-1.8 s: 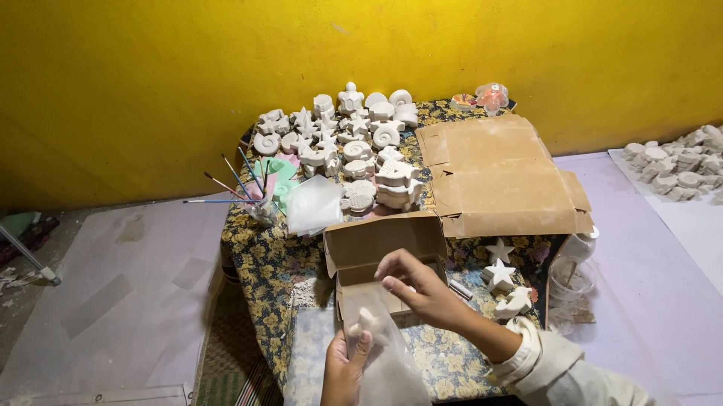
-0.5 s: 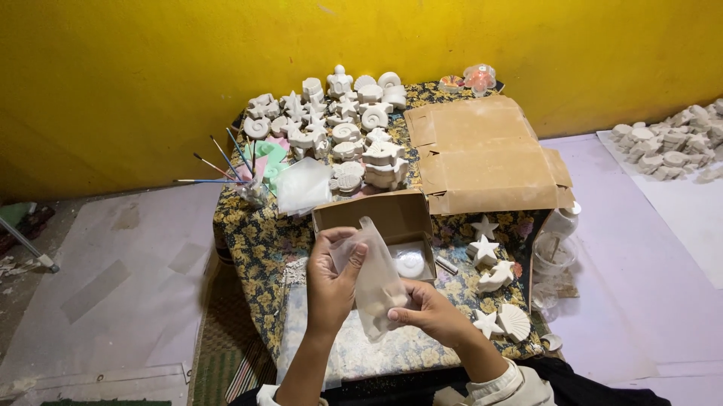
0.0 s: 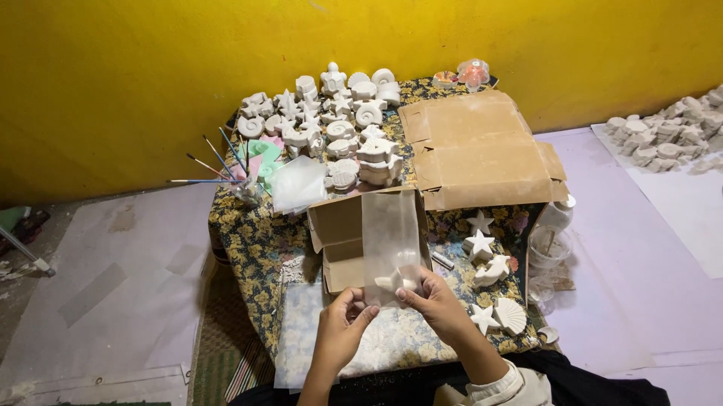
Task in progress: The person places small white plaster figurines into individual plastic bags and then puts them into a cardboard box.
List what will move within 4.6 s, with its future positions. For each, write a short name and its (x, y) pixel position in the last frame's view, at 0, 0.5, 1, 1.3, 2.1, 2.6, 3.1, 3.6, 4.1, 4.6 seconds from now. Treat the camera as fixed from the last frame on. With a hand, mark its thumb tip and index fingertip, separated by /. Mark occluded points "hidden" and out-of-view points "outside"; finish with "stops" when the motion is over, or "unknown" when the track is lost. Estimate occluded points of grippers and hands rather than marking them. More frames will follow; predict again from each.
translucent plastic bag: (391, 248) (383, 269) (393, 290) (403, 308) (410, 314) (415, 313) (415, 305) (412, 304) (411, 301) (407, 300)
white plaster starfish: (395, 283) (394, 299) (403, 314) (408, 323) (415, 319) (416, 322) (417, 318) (414, 310) stops
left hand: (378, 310)/(373, 303) (392, 318)/(385, 291) (403, 323)/(394, 309) (410, 331)/(402, 322) (392, 314)/(396, 312) (396, 309)/(396, 310) (393, 303)/(389, 297) (392, 300)/(387, 292) (392, 294)/(388, 285) (396, 305)/(393, 290)
right hand: (397, 295)/(391, 276) (399, 312)/(396, 294) (402, 329)/(404, 312) (410, 330)/(409, 314) (428, 308)/(421, 310) (439, 304)/(434, 302) (439, 301)/(431, 288) (432, 295)/(435, 292) (435, 293)/(430, 288) (425, 300)/(422, 287)

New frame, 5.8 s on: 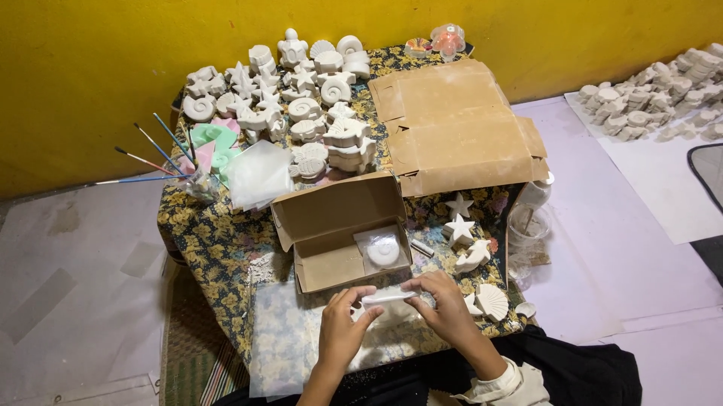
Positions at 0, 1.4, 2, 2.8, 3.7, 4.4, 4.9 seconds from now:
translucent plastic bag: (389, 304) (362, 265) (347, 256) stops
white plaster starfish: (391, 312) (362, 273) (349, 262) stops
left hand: (380, 310)/(374, 294) (343, 255)/(345, 253) (328, 245)/(328, 248) (341, 257)/(323, 247) (335, 255)/(331, 242) (334, 267)/(323, 254) (309, 270)/(310, 258)
right hand: (405, 302)/(403, 289) (378, 249)/(379, 249) (359, 237)/(361, 237) (364, 236)/(363, 231) (374, 251)/(367, 233) (420, 234)/(412, 216) (459, 255)/(461, 244)

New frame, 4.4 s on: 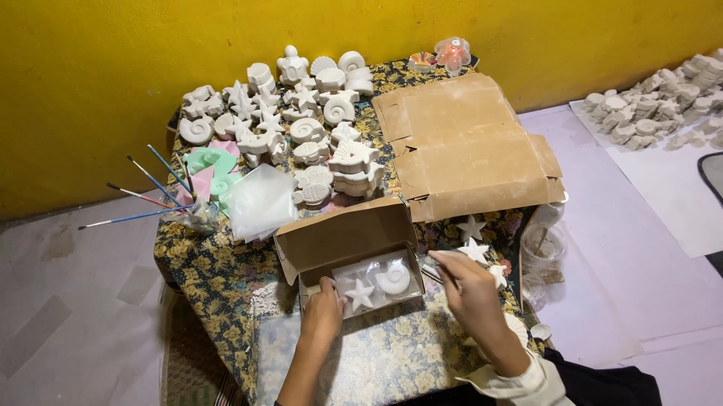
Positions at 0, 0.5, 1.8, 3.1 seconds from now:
left hand: (343, 300)/(331, 285) (317, 307)/(318, 293) outside outside
right hand: (440, 272)/(431, 252) (487, 302)/(488, 288) outside/(363, 375) outside

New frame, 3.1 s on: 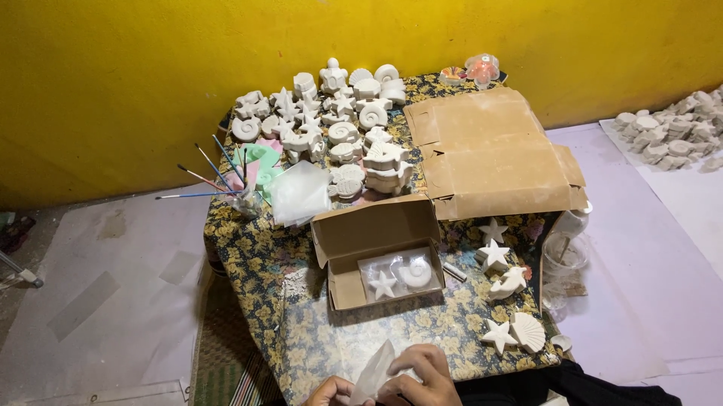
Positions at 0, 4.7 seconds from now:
translucent plastic bag: (374, 376) (371, 347)
rounded white plaster figurine: (347, 177) (384, 257)
left hand: (366, 405)/(355, 397) (385, 371)/(365, 339)
right hand: (374, 395)/(388, 398) (383, 256)/(376, 244)

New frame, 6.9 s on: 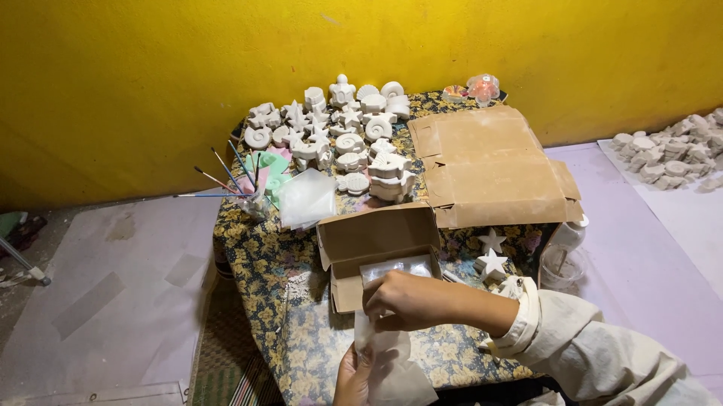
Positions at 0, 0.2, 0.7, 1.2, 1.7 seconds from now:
rounded white plaster figurine: (382, 336) (381, 338) (380, 334) (378, 331) (388, 322)
left hand: (367, 350)/(375, 340) (368, 349)/(377, 341) (368, 347)/(375, 335) (370, 344)/(371, 327) (377, 323)/(379, 317)
right hand: (380, 330)/(374, 322) (370, 323)/(379, 319) (378, 320)/(380, 311) (380, 309)/(378, 294) (389, 337)/(383, 334)

